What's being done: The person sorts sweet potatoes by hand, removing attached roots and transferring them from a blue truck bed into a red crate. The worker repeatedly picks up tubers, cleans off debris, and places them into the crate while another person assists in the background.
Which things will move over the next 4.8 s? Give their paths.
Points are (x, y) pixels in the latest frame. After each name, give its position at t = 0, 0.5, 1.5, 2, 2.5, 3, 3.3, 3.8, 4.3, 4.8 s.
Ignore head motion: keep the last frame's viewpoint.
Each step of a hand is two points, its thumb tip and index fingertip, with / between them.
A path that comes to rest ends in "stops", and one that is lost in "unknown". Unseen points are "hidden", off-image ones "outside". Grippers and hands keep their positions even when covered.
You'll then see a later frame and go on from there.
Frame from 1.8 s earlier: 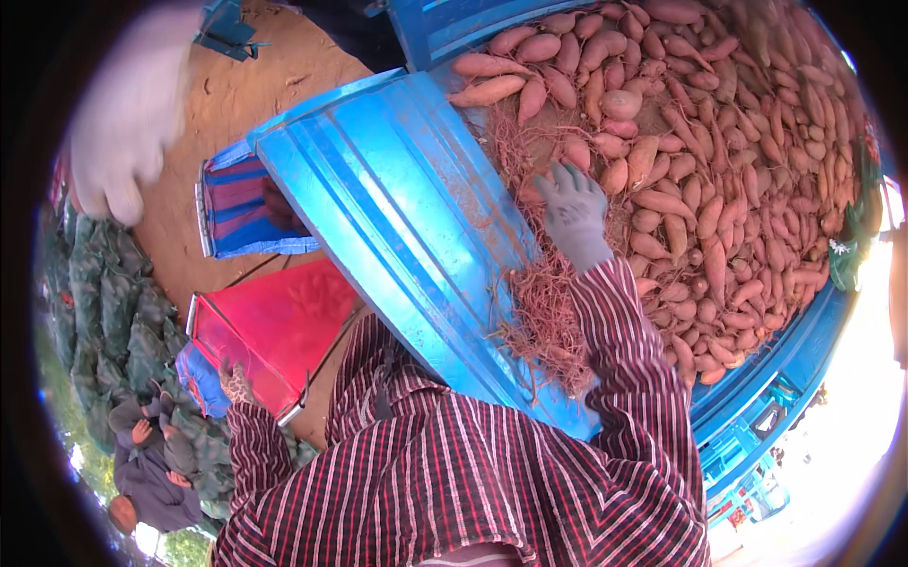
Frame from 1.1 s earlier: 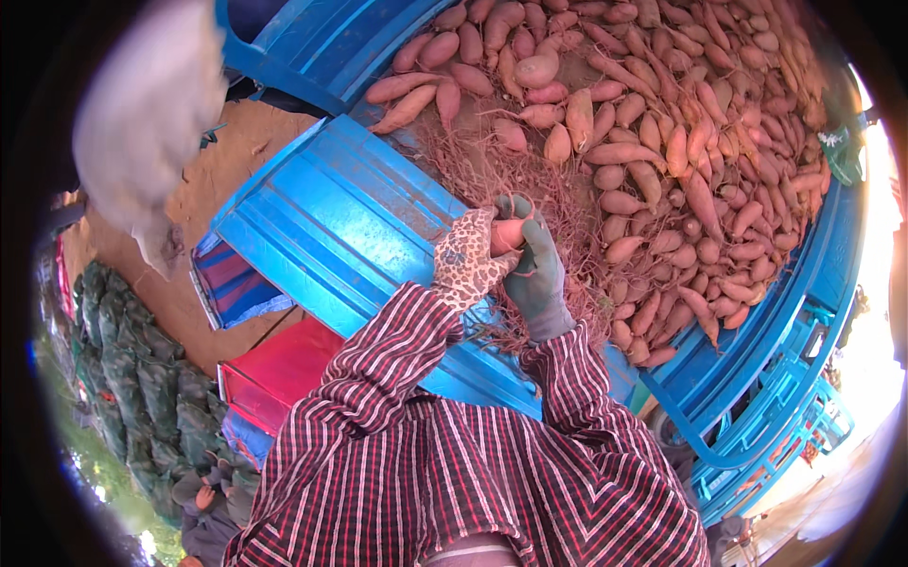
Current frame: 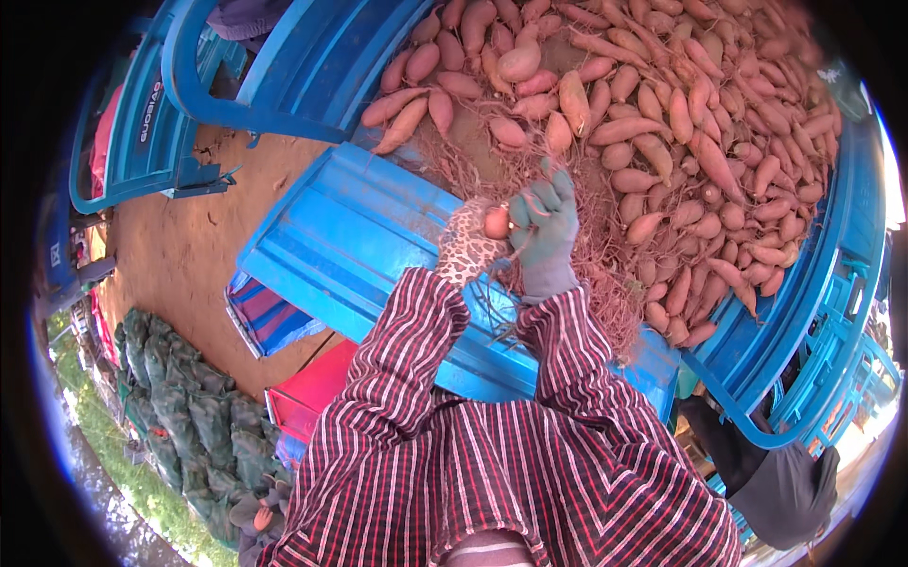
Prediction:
small round sweet potato: (497, 223) (393, 191) (485, 253) (490, 280) (475, 313) (491, 324) (477, 314) (486, 333) (488, 285) (503, 297)
long tan sweet potato: (573, 102) (573, 102) (532, 185) (503, 229) (599, 276) (853, 418) hidden hidden hidden hidden
small orange sweet potato: (558, 135) (558, 135) (558, 135) (558, 135) (558, 135) (558, 135) (558, 135) (562, 137) (594, 177) (508, 250)
tangle of thin roots: (589, 269) (571, 267) (559, 291) stops
left hand: (506, 234)/(486, 204) (368, 166)/(396, 167) (486, 207)/(494, 197) (508, 237)/(502, 212) (500, 278)/(510, 265) (506, 293)/(517, 286) (481, 286)/(496, 267) (480, 311)/(485, 289) (480, 264)/(489, 247) (508, 252)/(506, 232)
right hand: (555, 174)/(558, 190) (516, 311)/(512, 289) (560, 175)/(534, 159) (536, 224)/(524, 219) (570, 309)/(589, 258) (838, 415)/(849, 417) (842, 402)/(853, 406) (572, 157)/(583, 142) (611, 176)/(600, 161) (533, 226)/(521, 207)

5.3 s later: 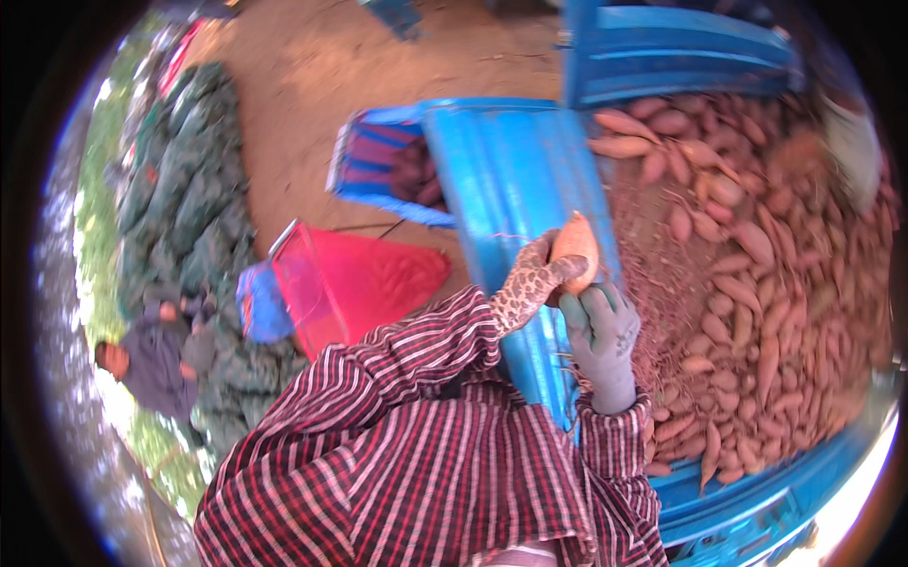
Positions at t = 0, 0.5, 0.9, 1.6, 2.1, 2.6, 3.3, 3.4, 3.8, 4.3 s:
small orange sweet potato: (575, 252) (297, 317) hidden hidden hidden hidden hidden hidden hidden hidden
small oval pink sweet potato: (680, 224) (680, 224) (677, 218) (651, 311) hidden hidden (676, 312) (676, 312) (665, 296) (631, 316)
pointed sweet potato: (705, 225) (705, 225) (692, 242) (666, 270) (645, 320) (638, 263) (639, 178) (647, 199) (605, 298) (577, 333)
tangle of thin roots: (645, 340) (645, 340) (645, 340) (645, 340) (645, 340) (645, 340) (634, 361) (621, 355) stops
left hand: (579, 260)/(575, 238) (289, 301)/(299, 304) (319, 286)/(311, 278) (647, 279)/(635, 269) (642, 335)/(658, 302) (650, 262)/(639, 255) (638, 192)/(632, 168) (646, 197)/(647, 183) (612, 259)/(609, 285) (620, 313)/(624, 313)
right hand: (560, 300)/(576, 303) (579, 297)/(588, 287) (674, 225)/(693, 214) (695, 296)/(684, 282) (700, 308)/(682, 303) (694, 298)/(683, 286) (574, 344)/(591, 322) (619, 339)/(637, 321) (658, 299)/(675, 294) (633, 326)/(618, 299)

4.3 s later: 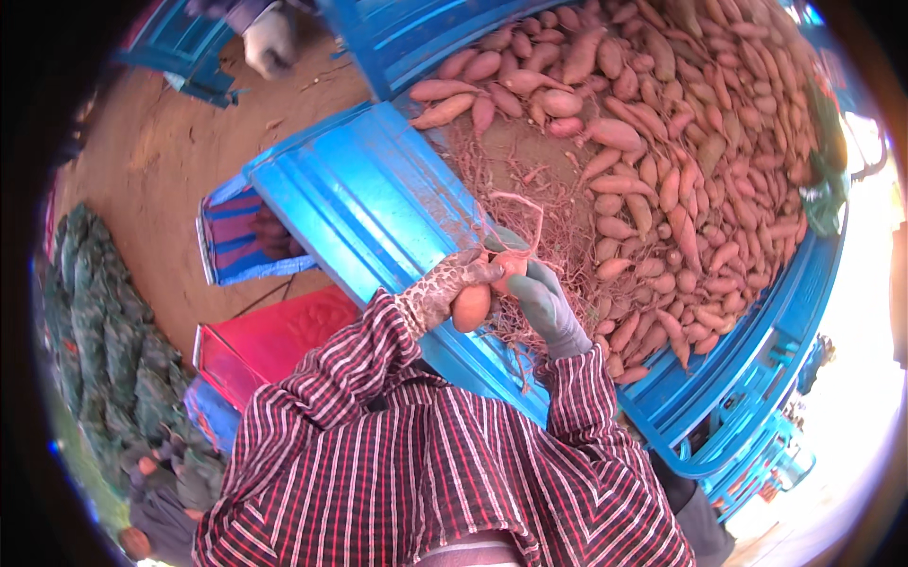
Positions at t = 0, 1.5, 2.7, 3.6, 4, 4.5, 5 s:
long pink sweet potato: (440, 89) (440, 89) (525, 171) (473, 262) hidden hidden hidden
long orange sweet potato: (444, 111) (444, 111) (554, 171) (485, 224) (357, 226) (266, 241) hidden
tapered pink sweet potato: (482, 115) (482, 115) (482, 115) (482, 115) (482, 115) (496, 171) (508, 196)
left hand: (500, 267)/(508, 263) (256, 403)/(255, 402) (453, 197)/(462, 197) (483, 219)/(480, 209) (354, 253)/(358, 214) (227, 257)/(231, 257) (439, 204)/(443, 198)
right hand: (518, 272)/(494, 255) (476, 143)/(474, 120) (567, 193)/(539, 184) (491, 271)/(508, 240) (392, 308)/(378, 262) (496, 195)/(508, 172) (516, 208)/(504, 201)

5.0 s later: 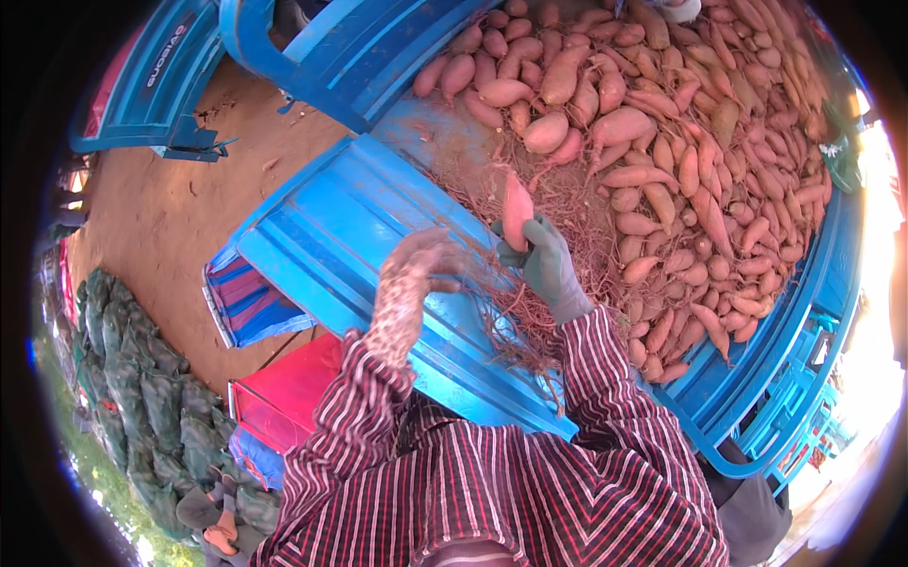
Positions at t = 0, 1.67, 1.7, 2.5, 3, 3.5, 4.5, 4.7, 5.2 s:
tapered pink sweet potato: (516, 210) (471, 303) (472, 304) (477, 318) (467, 345) (253, 316) hidden hidden hidden
bulbous sweet potato with long tail: (505, 92) (538, 138) (545, 142) (496, 278) (479, 300) (230, 292) (497, 245) (497, 254) (483, 286)
plump sweet potato with narrow neck: (546, 132) (546, 132) (546, 132) (546, 132) (523, 159) (553, 155) (536, 258) (547, 274) (662, 416)
small reddish sweet potato: (566, 147) (566, 147) (566, 147) (566, 147) (574, 147) (581, 147) (553, 243) stops
left hand: (437, 245)/(443, 232) (457, 261)/(480, 271) (458, 262)/(480, 271) (465, 282)/(494, 262) (457, 331)/(491, 284) (226, 315)/(241, 275) (485, 238)/(499, 224) (485, 243)/(504, 239) (473, 291)/(477, 264)
right hand: (526, 225)/(512, 217) (532, 140)/(531, 121) (545, 144)/(539, 127) (498, 275)/(484, 229) (515, 179)/(529, 137) (543, 181)/(563, 152) (538, 275)/(543, 247) (546, 300)/(547, 259) (657, 431)/(651, 399)

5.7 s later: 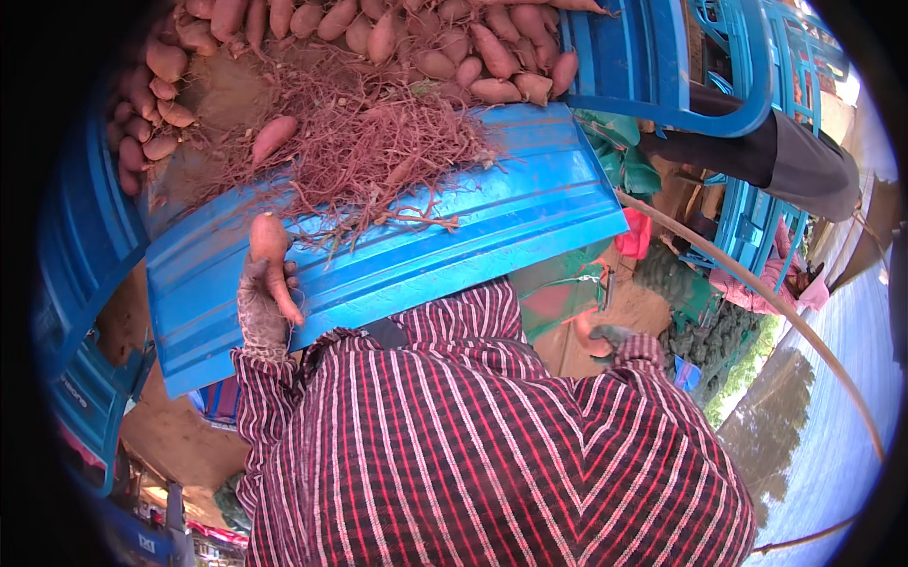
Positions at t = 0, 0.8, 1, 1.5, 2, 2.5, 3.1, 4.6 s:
bulbous sweet potato with long tail: (270, 251) (240, 263) (227, 275) (233, 250) (218, 273) (313, 476) hidden hidden
small reddish sweet potato: (274, 137) (273, 151) (259, 119) (236, 227) hidden hidden hidden hidden
tangle of thin roots: (380, 156) (380, 156) (380, 156) (380, 156) (380, 156) (380, 156) (380, 156) (246, 159)
left hand: (259, 260)/(275, 250) (245, 267)/(256, 257) (221, 282)/(241, 247) (235, 259)/(244, 216) (232, 284)/(210, 260) (314, 474)/(313, 462) (323, 440)/(313, 446) (265, 227)/(236, 194)
right hand: (610, 313)/(608, 302) (284, 150)/(271, 130) (271, 134)/(259, 95) (242, 220)/(217, 199) (213, 182)/(208, 215) (230, 157)/(235, 155) (490, 153)/(495, 113) (319, 212)/(301, 156)

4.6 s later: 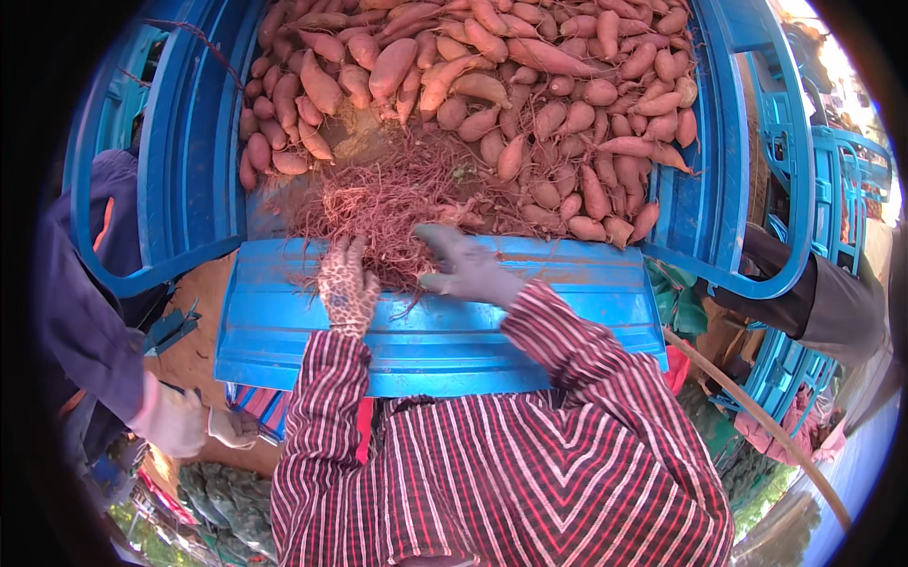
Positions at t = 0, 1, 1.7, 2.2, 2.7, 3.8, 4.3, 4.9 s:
tangle of thin roots: (386, 215) (378, 213) (355, 227) stops
orange teardrop sweet potato: (542, 218) (522, 192) (514, 213) (424, 254) (418, 299) (278, 267) (391, 311) (431, 333)
round sweet potato: hidden hidden hidden (455, 220) (455, 220) (455, 220) (446, 247) (437, 274)
left hand: (370, 274)/(356, 235) (465, 244)/(479, 217) (447, 252)/(440, 221) (421, 252)/(443, 251) (410, 308)/(445, 283) (267, 269)/(276, 249) (376, 281)/(392, 281) (443, 285)/(451, 280)
right hand: (425, 282)/(424, 231) (508, 206)/(537, 176) (533, 198)/(502, 196) (476, 232)/(461, 229) (420, 268)/(407, 261) (428, 362)/(428, 343) (488, 238)/(474, 220) (460, 256)/(456, 247)

